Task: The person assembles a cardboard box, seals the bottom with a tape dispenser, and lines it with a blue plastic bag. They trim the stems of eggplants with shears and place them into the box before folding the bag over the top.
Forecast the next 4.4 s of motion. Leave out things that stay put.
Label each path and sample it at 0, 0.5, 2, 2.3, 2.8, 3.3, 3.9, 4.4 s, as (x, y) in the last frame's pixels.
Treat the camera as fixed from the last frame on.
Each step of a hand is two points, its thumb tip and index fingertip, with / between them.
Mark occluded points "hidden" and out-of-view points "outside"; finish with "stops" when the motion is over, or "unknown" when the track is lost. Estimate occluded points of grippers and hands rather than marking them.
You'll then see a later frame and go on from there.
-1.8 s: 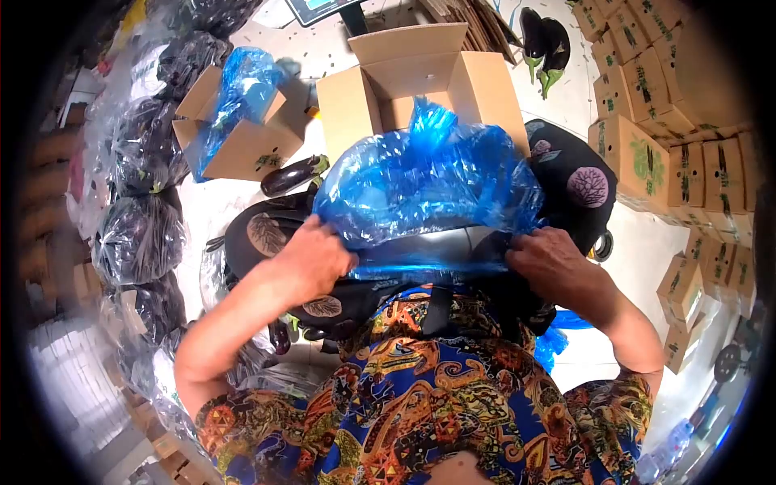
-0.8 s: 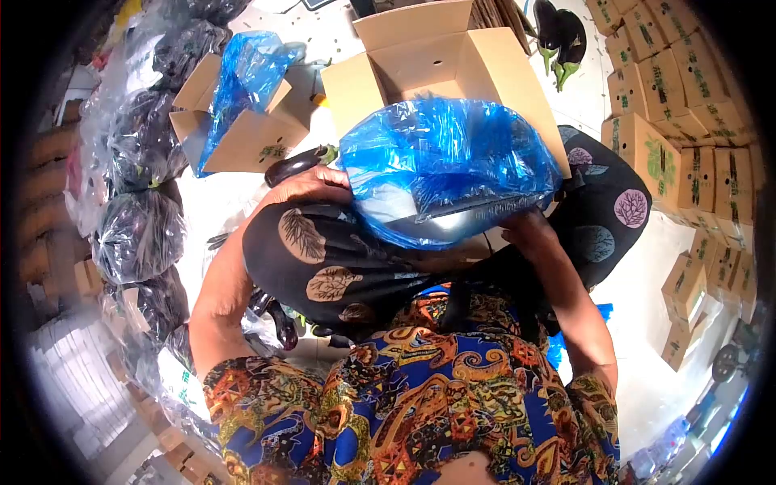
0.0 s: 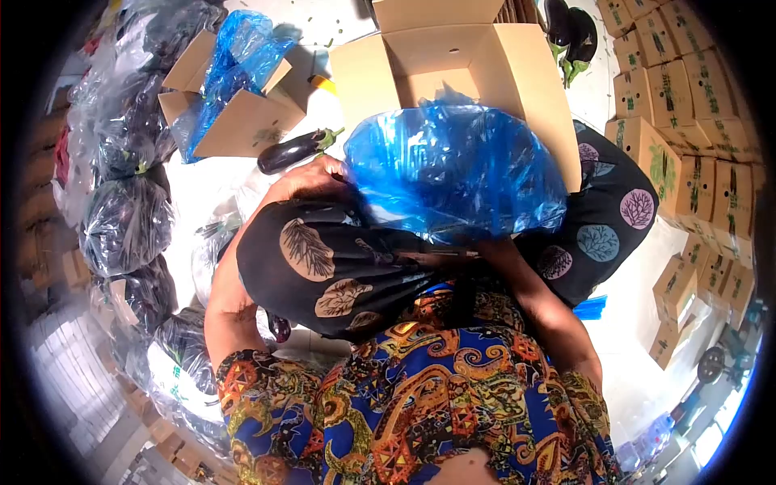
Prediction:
blue plastic liner bag: (453, 170) (478, 168) (480, 75) (480, 76) (468, 107) (463, 121) (489, 115) (474, 103)
left hand: (347, 202)/(361, 195) (378, 162)/(394, 124) outside outside (349, 8)/(352, 20) (490, 227)/(543, 185) (474, 258)/(496, 239) (471, 244)/(492, 223)
right hand: (458, 230)/(468, 200) (514, 220)/(520, 200) (585, 45)/(571, 42) (588, 28)/(575, 28) (559, 97)/(551, 93) (592, 127)/(596, 129) (567, 115)/(566, 113) (582, 103)/(586, 102)

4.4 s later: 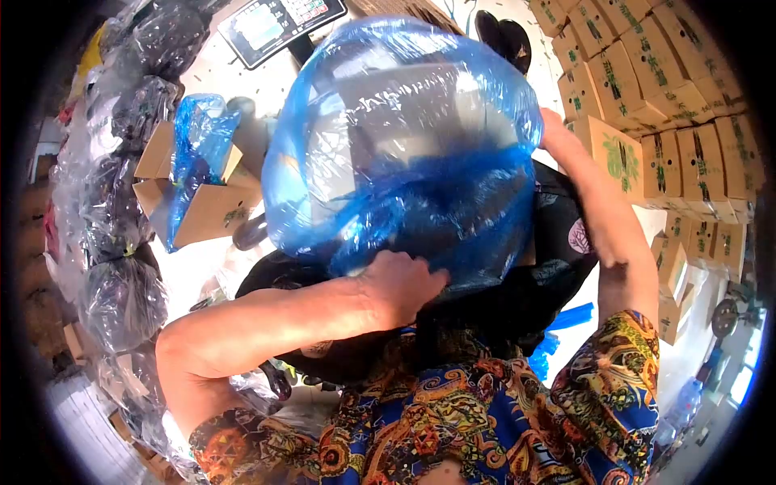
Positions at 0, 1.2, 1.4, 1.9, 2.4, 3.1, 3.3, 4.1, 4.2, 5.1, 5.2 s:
blue plastic liner bag: (403, 164) (409, 186) (390, 168) (375, 189) (408, 188) (435, 182) (476, 162) (461, 171) (457, 174) (427, 208) (440, 203)
open cardboard box: (406, 176) (406, 176) (406, 176) (406, 176) (421, 202) (448, 192) (487, 172) (473, 182) (468, 185) (430, 213) (439, 211)
large eggplant with a long scar: hidden hidden hidden hidden hidden (273, 324) (286, 330) (258, 334) (243, 344) (227, 322) (298, 284)
left hand: (414, 302)/(433, 278) (397, 279)/(416, 254) (397, 297)/(421, 278) (408, 333)/(436, 304) (424, 379)/(455, 343) (253, 332)/(252, 328) (283, 356)/(269, 351) (269, 360)/(252, 346) (243, 365)/(247, 343) (185, 367)/(269, 300) (230, 296)/(320, 271)
right hand: (516, 128)/(522, 124) (539, 238)/(539, 232) (524, 217)/(526, 211) (526, 110)/(525, 113) (492, 70)/(499, 75) (457, 107)/(447, 64) (490, 75)/(485, 52) (457, 72)/(451, 52) (457, 77)/(450, 59) (421, 90)/(433, 77) (415, 92)/(432, 81)

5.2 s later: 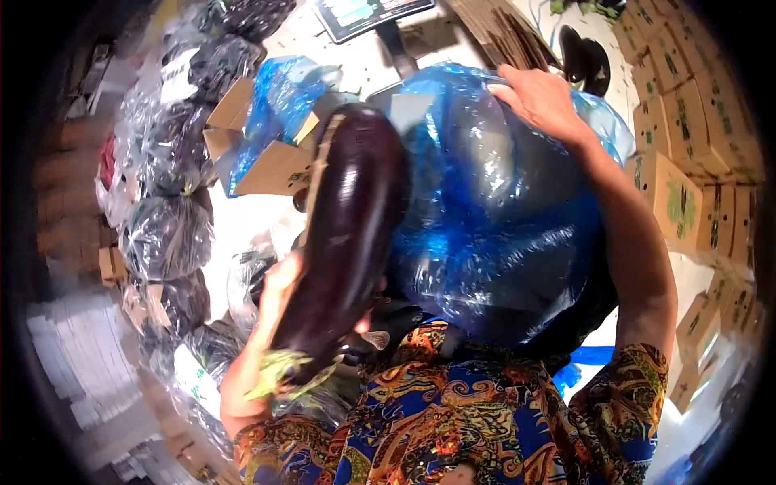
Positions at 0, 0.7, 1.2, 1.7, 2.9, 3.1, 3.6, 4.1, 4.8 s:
blue plastic liner bag: (500, 204) (518, 216) (507, 224) (482, 192) (489, 179) (518, 168) (524, 156) stops
open cardboard box: (497, 212) (514, 219) (503, 224) (487, 203) (473, 194) (502, 185) (508, 169) (518, 169) (518, 166)
large eggplant with a long scar: (342, 242) (466, 195) (470, 191) (500, 193) hidden hidden hidden hidden hidden
curved purple eggplant: (332, 319) (332, 319) (332, 319) (332, 319) (332, 319) (334, 320) (309, 313) (297, 324) (300, 319)
left hand: (273, 238)/(367, 239) (446, 166)/(494, 189) (455, 164)/(498, 185) (506, 183)/(516, 199) (280, 306)/(277, 300) (344, 333)/(323, 315) (321, 312)/(306, 299) (296, 320)/(295, 303) (367, 297)/(340, 289)
right hand: (491, 89)/(509, 81) (485, 83)/(498, 75) (478, 85)/(488, 74) (485, 90)/(492, 80) (483, 86)/(491, 63) (500, 72)/(517, 52) (505, 79)/(517, 54) (518, 74)/(531, 50) (520, 73)/(530, 46)

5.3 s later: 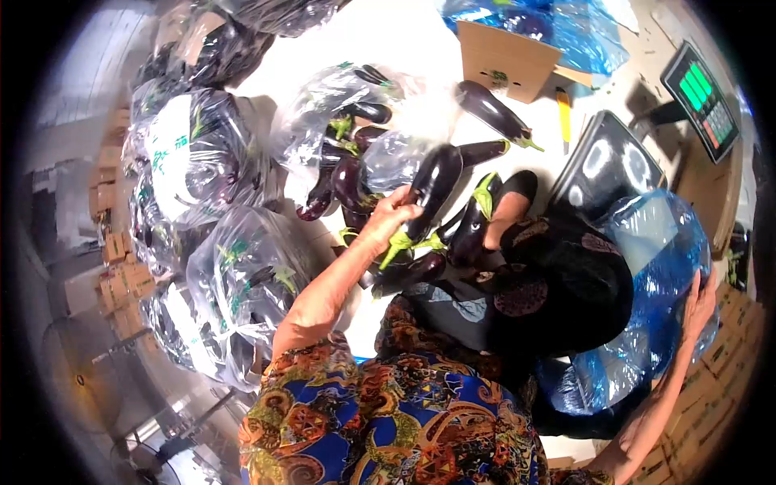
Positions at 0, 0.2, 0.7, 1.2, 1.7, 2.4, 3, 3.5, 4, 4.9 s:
blue plastic liner bag: (643, 303) (647, 299) (658, 295) (658, 303) (640, 300) (686, 370) (652, 315) (658, 315) (641, 307) (628, 301)
open cardboard box: (640, 309) (644, 305) (654, 293) (654, 302) (636, 300) (623, 307) stops
glossy dark eggplant: (433, 188) (423, 203) (436, 219) stops
plump dark eggplant: hidden hidden (394, 172) (401, 170) (342, 113) (729, 376) (623, 385) (620, 318) (608, 325) (615, 293)
left hand: (419, 209)/(419, 190) (406, 209)/(386, 182) (427, 217)/(430, 206) (410, 191)/(407, 151) (264, 116)/(301, 77) unknown

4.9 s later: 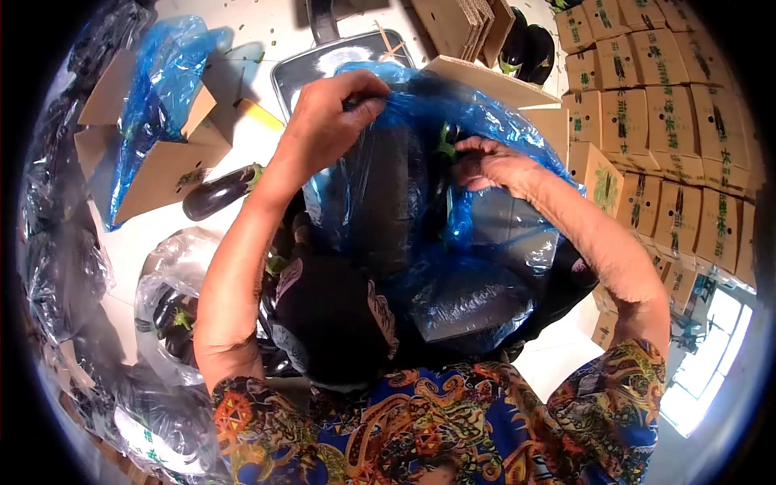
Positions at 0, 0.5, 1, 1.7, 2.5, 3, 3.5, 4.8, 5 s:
blue plastic liner bag: (439, 206) (430, 212) (459, 168) (486, 136) (475, 161) (480, 208) stops
open cardboard box: (449, 206) (449, 206) (447, 190) (476, 146) (472, 176) (476, 222) stops
long eggplant with a thin scar: (177, 364) (177, 364) (177, 364) (185, 345) (181, 356) (227, 286) (323, 187) (606, 219) (611, 226)
metal shears: hidden hidden hidden hidden hidden hidden (536, 244) (510, 295) (530, 284)
left hand: (381, 103)/(382, 92) (370, 118)/(376, 98) (199, 326)/(197, 320) (187, 347)/(199, 364) (179, 346)/(190, 324) (182, 270)/(198, 233) (307, 185)/(290, 153) (492, 203)/(558, 160) (506, 200)/(557, 162)
right hand: (454, 164)/(452, 148) (412, 143)/(412, 123) (490, 102)/(470, 96) (523, 47)/(506, 30) (521, 40)/(503, 30) (605, 182)/(596, 173) (533, 246)/(533, 246) (522, 277)/(517, 281) (527, 285)/(522, 274)

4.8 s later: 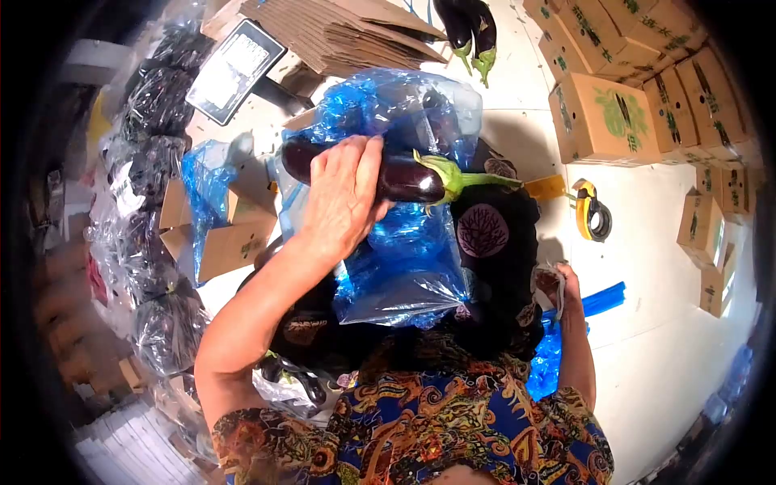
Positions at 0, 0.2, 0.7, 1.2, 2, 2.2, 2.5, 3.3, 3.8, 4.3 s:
blue plastic liner bag: (394, 218) (394, 218) (394, 218) (394, 218) (394, 218) (394, 218) (394, 218) (376, 211) (374, 206) (335, 246)
open cardboard box: (382, 230) (382, 230) (382, 230) (382, 230) (382, 230) (382, 230) (382, 230) (375, 217) (375, 216) (334, 252)
long eggplant with a thin scar: (376, 173) (379, 175) (345, 172) (489, 170) (373, 166) (242, 216) (264, 304) (396, 183) (380, 201) hidden
metal shears: (548, 285) (547, 267) (536, 267) (576, 191) (554, 249) (544, 275) hidden hidden hidden hidden
left hand: (377, 205)/(385, 138) (378, 197)/(389, 139) (343, 193)/(359, 133) (471, 201)/(486, 101) (349, 258)/(353, 126) (246, 283)/(265, 159) (284, 242)/(312, 201) (418, 172)/(380, 164) (405, 188)/(397, 187) (249, 302)/(252, 296)
right hand: (559, 260)/(552, 267) (541, 269)/(534, 257) (532, 258)/(520, 255) (562, 198)/(555, 170) (537, 227)/(546, 229) (525, 261)/(539, 258) (542, 159)/(537, 160) (394, 95)/(409, 82) (395, 88)/(408, 74) (352, 137)/(316, 114)

